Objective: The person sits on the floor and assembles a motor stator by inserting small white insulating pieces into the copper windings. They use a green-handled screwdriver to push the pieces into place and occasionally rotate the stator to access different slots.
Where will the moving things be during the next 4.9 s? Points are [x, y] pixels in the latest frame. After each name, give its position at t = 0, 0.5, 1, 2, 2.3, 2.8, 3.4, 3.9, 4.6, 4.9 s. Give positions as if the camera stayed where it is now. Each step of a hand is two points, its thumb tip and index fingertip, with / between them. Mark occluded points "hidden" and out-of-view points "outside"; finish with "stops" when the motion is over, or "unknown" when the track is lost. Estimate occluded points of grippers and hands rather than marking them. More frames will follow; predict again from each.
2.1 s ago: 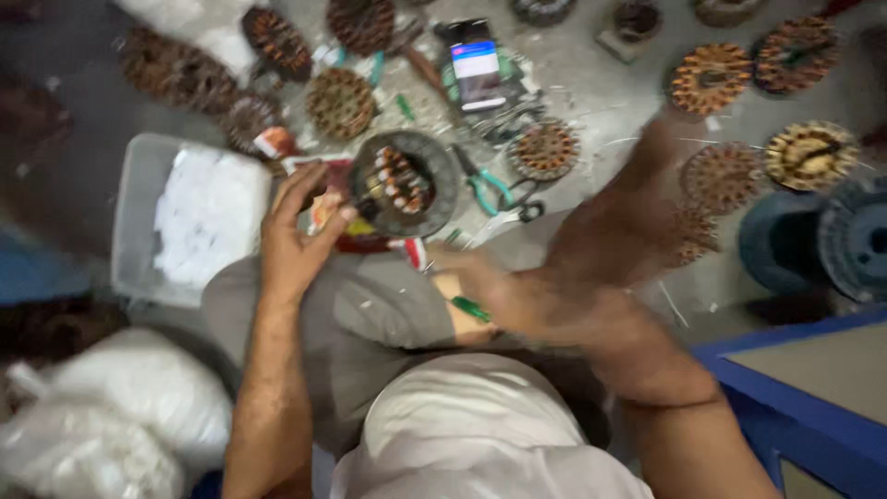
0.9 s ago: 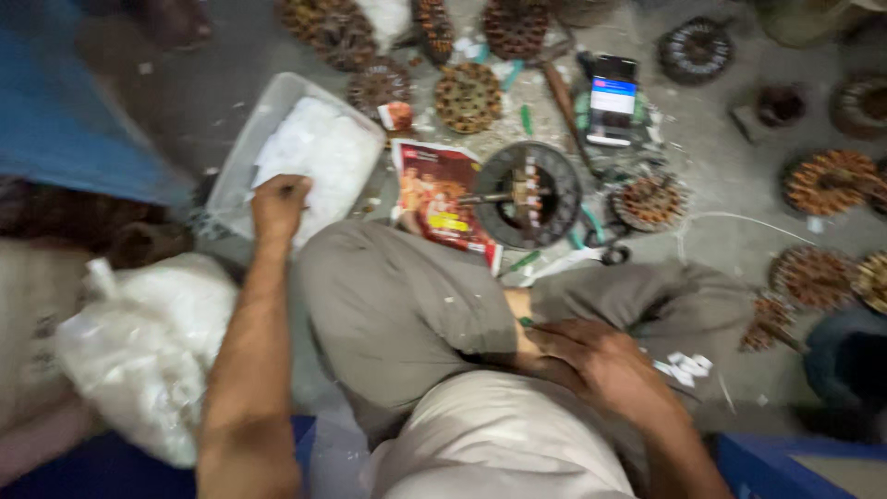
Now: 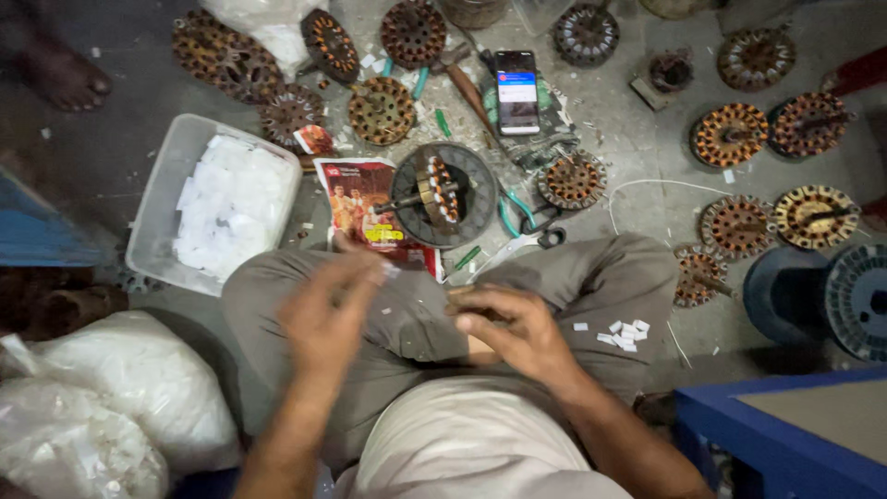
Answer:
small white insulating piece: [389, 270] [483, 317] [477, 315] [418, 187] [416, 187] [419, 183] [427, 179] [419, 185] hidden hidden
left hand: [363, 272]/[360, 259] [475, 334]/[471, 310] [471, 320]/[468, 314] [414, 206]/[407, 177] [415, 205]/[407, 178] [416, 204]/[409, 176] [409, 197]/[407, 181] [410, 194]/[406, 183] [403, 199]/[398, 187] [403, 205]/[399, 184]
right hand: [465, 327]/[455, 304] [493, 320]/[488, 310] [491, 323]/[489, 311] [431, 189]/[430, 179] [432, 189]/[421, 176] [434, 185]/[425, 173] [444, 182]/[439, 173] [430, 187]/[426, 176] [425, 189]/[423, 179] [425, 193]/[421, 178]

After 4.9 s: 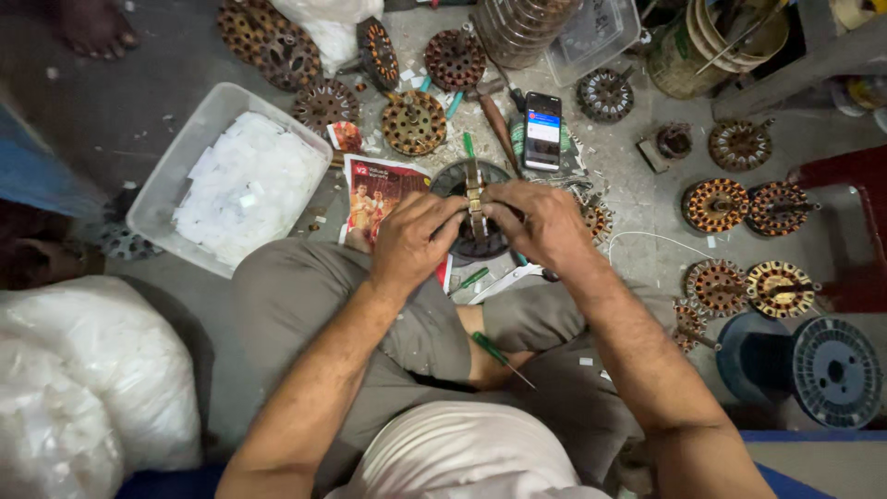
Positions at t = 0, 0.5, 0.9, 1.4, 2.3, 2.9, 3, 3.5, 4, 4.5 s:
bunch of small white insulating pieces: [627, 382] [627, 382] [627, 382] [627, 382] [627, 382] [621, 386] [615, 386] [623, 377] [631, 367] [639, 357]
few white insulating pieces: hidden hidden hidden hidden [531, 383] [510, 372] [515, 378] [541, 367] [559, 360] [493, 291]
left hand: [462, 219]/[464, 199] [277, 206]/[266, 176] [280, 189]/[271, 173] [278, 191]/[283, 196] [537, 347]/[559, 374] [537, 347]/[525, 365] [551, 360]/[534, 366] [574, 378]/[572, 366] [593, 376]/[594, 363] [510, 273]/[514, 272]
right hand: [487, 211]/[486, 197] [511, 313]/[509, 289] [507, 327]/[506, 306] [503, 333]/[502, 307] [552, 401]/[558, 374] [582, 377]/[643, 363] [581, 375]/[627, 369] [584, 379]/[603, 382] [595, 373]/[601, 364] [663, 325]/[653, 344]

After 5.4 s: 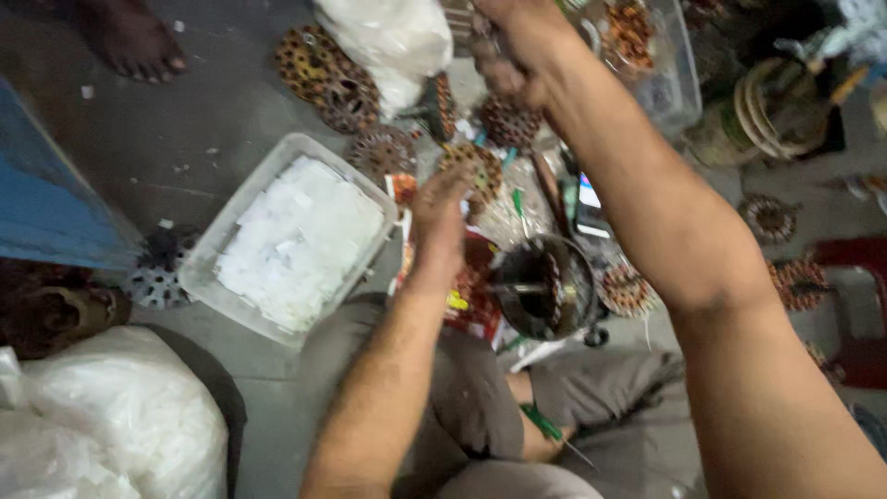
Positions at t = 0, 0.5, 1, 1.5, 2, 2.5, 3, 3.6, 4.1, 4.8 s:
few white insulating pieces: [500, 259] [464, 185] [448, 178] [581, 368] [669, 456] [667, 439] stops
small white insulating piece: hidden hidden hidden hidden hidden [716, 459] [630, 442] [564, 389] [564, 384] [561, 303]
left hand: [473, 159]/[476, 145] [446, 136]/[459, 134] [418, 136]/[456, 129] [583, 363]/[603, 334] [706, 437]/[686, 415] [695, 424]/[677, 394] [614, 430]/[613, 420] [562, 397]/[562, 384] [555, 379]/[547, 370] [543, 343]/[564, 239]
right hand: outside/[459, 28] outside [434, 46]/[440, 24] [589, 402]/[613, 352] [690, 462]/[690, 454] [713, 463]/[721, 451] [650, 442]/[658, 433] [572, 401]/[570, 393] [575, 399]/[576, 374] [571, 315]/[571, 299]

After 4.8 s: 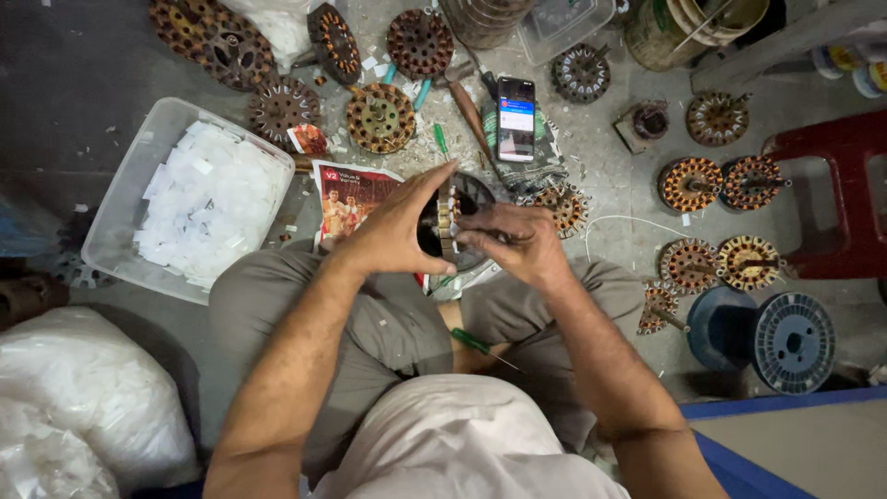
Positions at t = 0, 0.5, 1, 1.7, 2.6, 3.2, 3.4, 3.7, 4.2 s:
left hand: [449, 271]/[451, 161] [447, 273]/[447, 150] [446, 273]/[434, 149] [435, 233]/[435, 218] [431, 237]/[431, 222] [419, 250]/[418, 210] [443, 285]/[436, 191] [442, 281]/[440, 181] [434, 273]/[414, 227]
right hand: [466, 239]/[465, 223] [466, 233]/[457, 220] [461, 230]/[458, 210] [458, 227]/[456, 217] [458, 235]/[460, 223] [529, 285]/[529, 267] [611, 341]/[612, 330] [612, 373]/[621, 360] [626, 368]/[634, 361]

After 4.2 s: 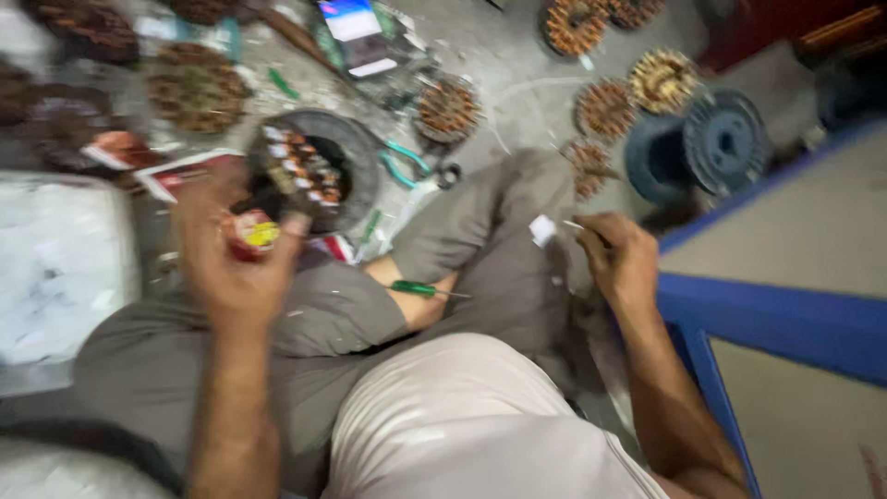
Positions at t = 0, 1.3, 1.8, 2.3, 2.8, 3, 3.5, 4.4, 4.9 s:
small white insulating piece: [572, 225] [380, 260] [298, 165] [288, 158] [300, 152] [301, 152] [296, 161] hidden hidden
left hand: [312, 227]/[256, 185] [373, 255]/[368, 251] [287, 180]/[267, 151] [288, 178]/[269, 146] [284, 173]/[274, 153] [285, 173]/[277, 158] [285, 177]/[274, 166] [275, 196]/[270, 179] [348, 231]/[263, 137]
right hand: [572, 232]/[577, 222] [402, 274]/[385, 251] [312, 167]/[304, 149] [313, 161]/[302, 148] [320, 154]/[306, 135] [321, 154]/[313, 146] [311, 161]/[305, 149] [345, 193]/[320, 166] [571, 277]/[573, 268]

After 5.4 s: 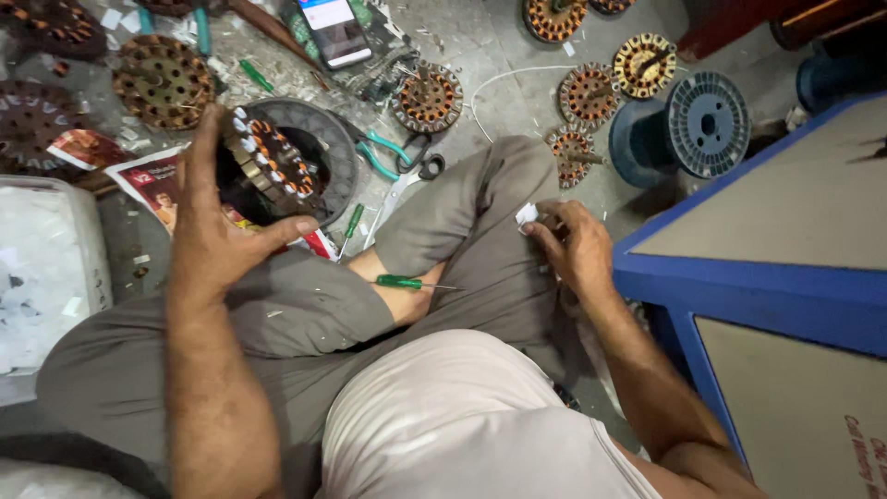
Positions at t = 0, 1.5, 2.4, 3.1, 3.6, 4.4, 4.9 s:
small white insulating piece: hidden [340, 230] [268, 159] [278, 146] [270, 152] hidden hidden
left hand: [313, 225]/[211, 116] [334, 225]/[322, 226] [274, 170]/[255, 150] [259, 164]/[249, 146] [264, 168]/[252, 155] [261, 174]/[244, 162] [257, 189]/[248, 166]
right hand: [527, 231]/[540, 211] [355, 241]/[341, 216] [285, 154]/[267, 140] [300, 147]/[288, 136] [291, 155]/[279, 145] [289, 155]/[273, 148] [310, 166]/[281, 149]

